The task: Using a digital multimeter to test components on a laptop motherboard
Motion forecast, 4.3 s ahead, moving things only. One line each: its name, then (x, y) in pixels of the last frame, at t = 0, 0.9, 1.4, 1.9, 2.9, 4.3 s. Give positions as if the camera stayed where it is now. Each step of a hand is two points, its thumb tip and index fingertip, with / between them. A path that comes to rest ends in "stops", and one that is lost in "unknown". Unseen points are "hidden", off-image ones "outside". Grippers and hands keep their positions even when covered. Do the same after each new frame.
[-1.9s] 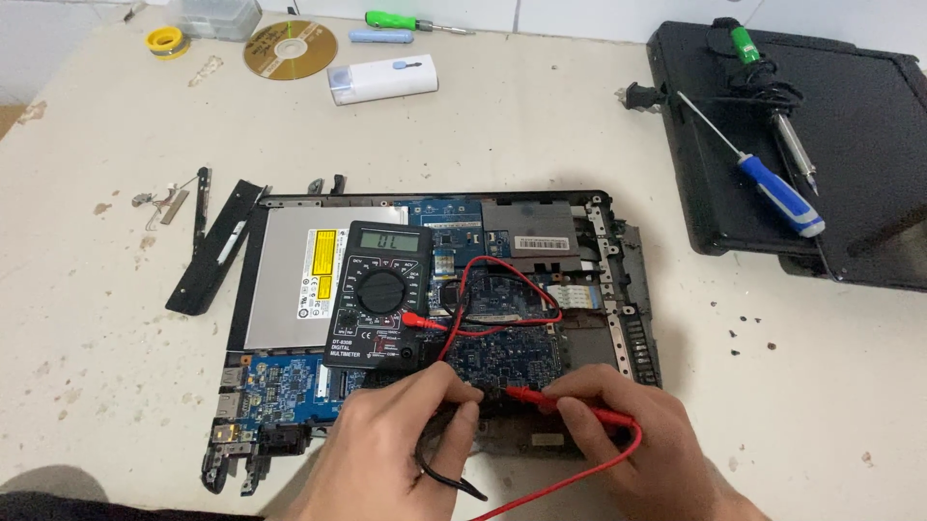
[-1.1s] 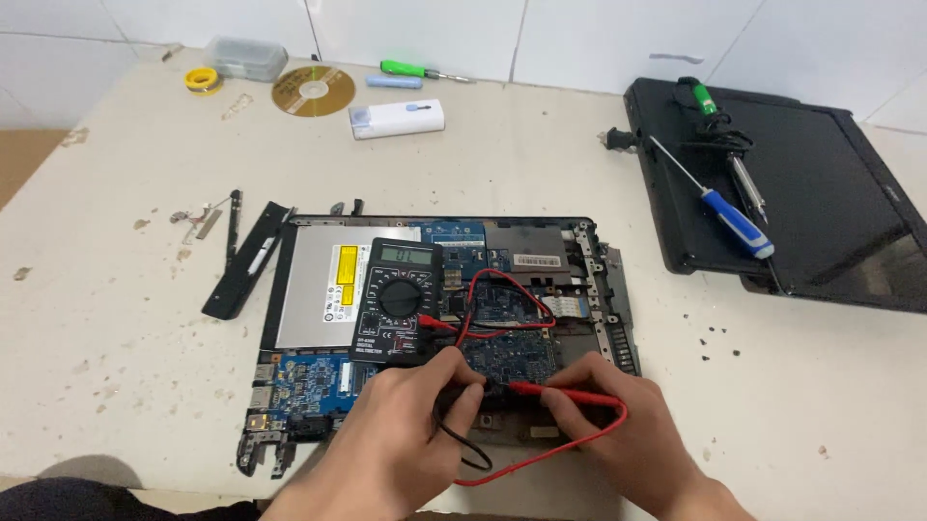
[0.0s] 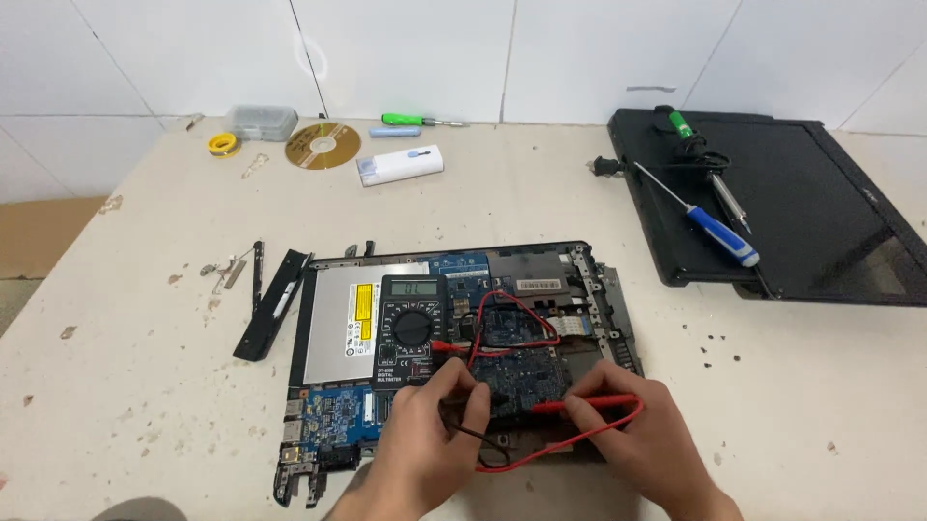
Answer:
red multimeter probe: (582, 404) (590, 406) (576, 408) (570, 398) (561, 400) (560, 389)
left hand: (488, 387)/(473, 413) (479, 386)/(465, 416) (467, 379)/(462, 407) (468, 398)/(474, 416) (473, 395)/(475, 409) (479, 370)/(475, 397)
right hand: (567, 401)/(573, 414) (578, 399)/(574, 410) (564, 409)/(565, 413) (553, 389)/(549, 389) (545, 393)/(542, 391) (552, 389)/(549, 391)

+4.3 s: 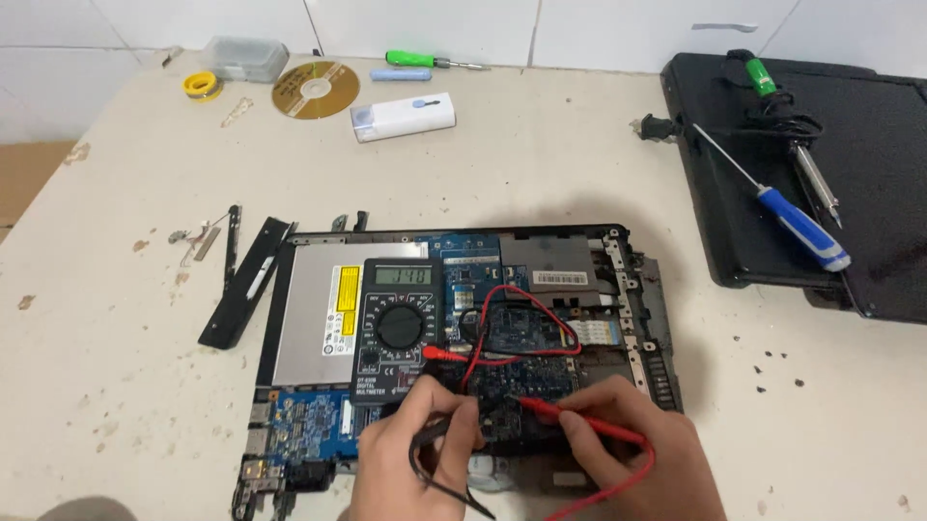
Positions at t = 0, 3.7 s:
red multimeter probe: (577, 420) (505, 419)
left hand: (477, 395)/(470, 425) (506, 376)/(506, 404)

